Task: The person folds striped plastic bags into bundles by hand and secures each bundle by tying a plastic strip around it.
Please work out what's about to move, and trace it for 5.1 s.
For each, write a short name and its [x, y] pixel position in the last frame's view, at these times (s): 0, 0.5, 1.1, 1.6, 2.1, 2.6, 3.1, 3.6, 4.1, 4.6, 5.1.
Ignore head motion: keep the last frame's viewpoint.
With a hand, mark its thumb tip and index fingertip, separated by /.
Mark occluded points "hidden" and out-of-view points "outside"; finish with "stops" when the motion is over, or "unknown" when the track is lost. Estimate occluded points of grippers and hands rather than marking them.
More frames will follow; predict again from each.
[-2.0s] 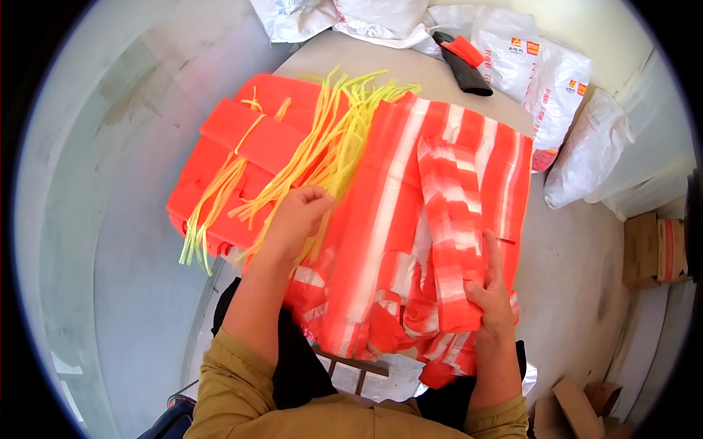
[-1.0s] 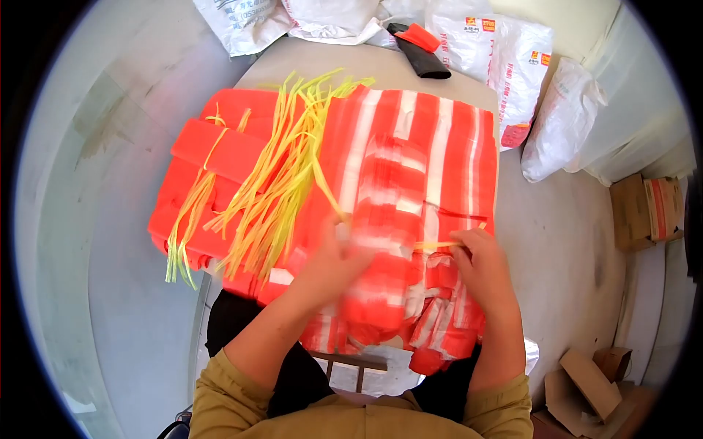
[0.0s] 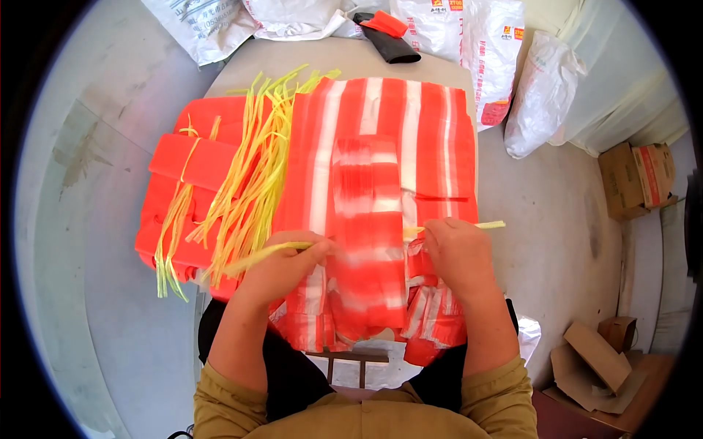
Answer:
folded red-and-white striped bag bundle: [369, 236] [369, 236] [369, 236] [369, 236] [380, 232] [383, 235] [380, 236] [380, 235] [393, 238] stops
yellow plastic tying strip: [409, 233] [421, 221] [414, 221] [382, 231] [384, 228] [390, 247] [377, 228] [382, 232] [383, 243] [387, 241] [402, 243]
left hand: [324, 244]/[331, 249] [315, 219]/[322, 218] [313, 221]/[320, 219] [374, 237]/[377, 226] [371, 239]/[373, 229] [380, 246]/[378, 241] [344, 220]/[337, 214] [353, 234]/[337, 237] [366, 241]/[349, 245] [386, 262]/[389, 250] [379, 252]/[384, 234]
right hand: [431, 234]/[431, 229] [443, 216]/[443, 210] [429, 219]/[426, 205] [394, 237]/[386, 225] [386, 255]/[377, 242] [388, 258]/[384, 247] [420, 226]/[421, 227] [425, 229]/[430, 240] [400, 232]/[402, 256] [387, 250]/[388, 247] [391, 247]/[388, 246]

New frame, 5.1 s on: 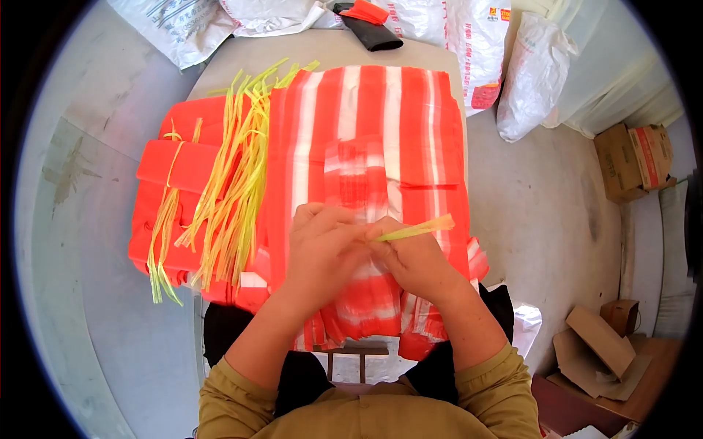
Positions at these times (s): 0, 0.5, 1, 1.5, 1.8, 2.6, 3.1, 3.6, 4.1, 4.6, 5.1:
folded red-and-white striped bag bundle: [361, 235] [362, 233] [361, 232] [363, 232] [362, 233] [362, 235] [361, 233] [362, 232] [350, 244] [379, 229] [376, 231]
yellow plastic tying strip: [384, 236] [365, 224] [363, 224] [372, 222] [371, 222] [375, 233] [371, 235] [371, 237] [351, 249] [375, 230] [373, 224]
left hand: [362, 247]/[365, 228] [363, 237]/[356, 237] [363, 235]/[357, 237] [366, 244]/[364, 236] [365, 245]/[363, 237] [362, 241]/[361, 235] [356, 238]/[356, 234] [336, 231]/[321, 208] [342, 248]/[340, 224] [364, 261]/[364, 239] [372, 272]/[358, 236]
right hand: [373, 241]/[371, 240] [374, 247]/[372, 238] [374, 246]/[363, 233] [377, 237]/[370, 225] [377, 238]/[371, 229] [380, 252]/[370, 242] [378, 252]/[379, 247] [402, 239]/[392, 204] [391, 242]/[407, 185] [401, 220]/[426, 179] [398, 233]/[418, 196]

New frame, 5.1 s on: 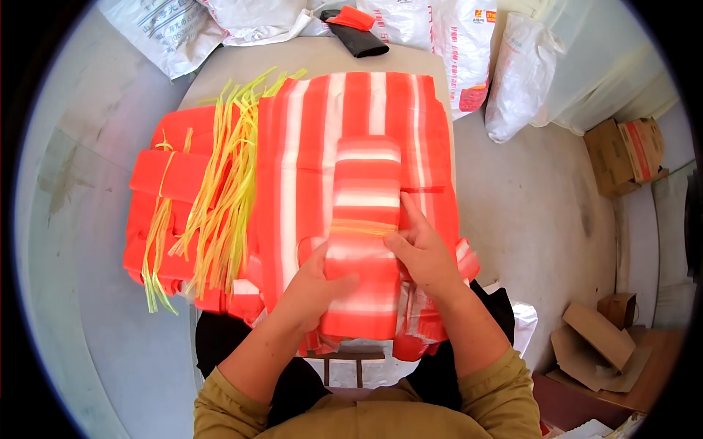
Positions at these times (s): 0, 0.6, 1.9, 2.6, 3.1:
folded red-and-white striped bag bundle: [364, 235] [369, 238] [381, 239] [403, 231] [400, 230]
yellow plastic tying strip: [361, 228] [363, 233] [376, 230] [402, 221] [382, 217]
left hand: [361, 275]/[347, 240] [362, 287]/[353, 243] [372, 298]/[367, 254] [370, 297]/[373, 258] [370, 297]/[372, 260]
right hand: [385, 236]/[405, 199] [387, 226]/[402, 195] [398, 216]/[417, 180] [431, 210]/[441, 168] [382, 240]/[389, 198]

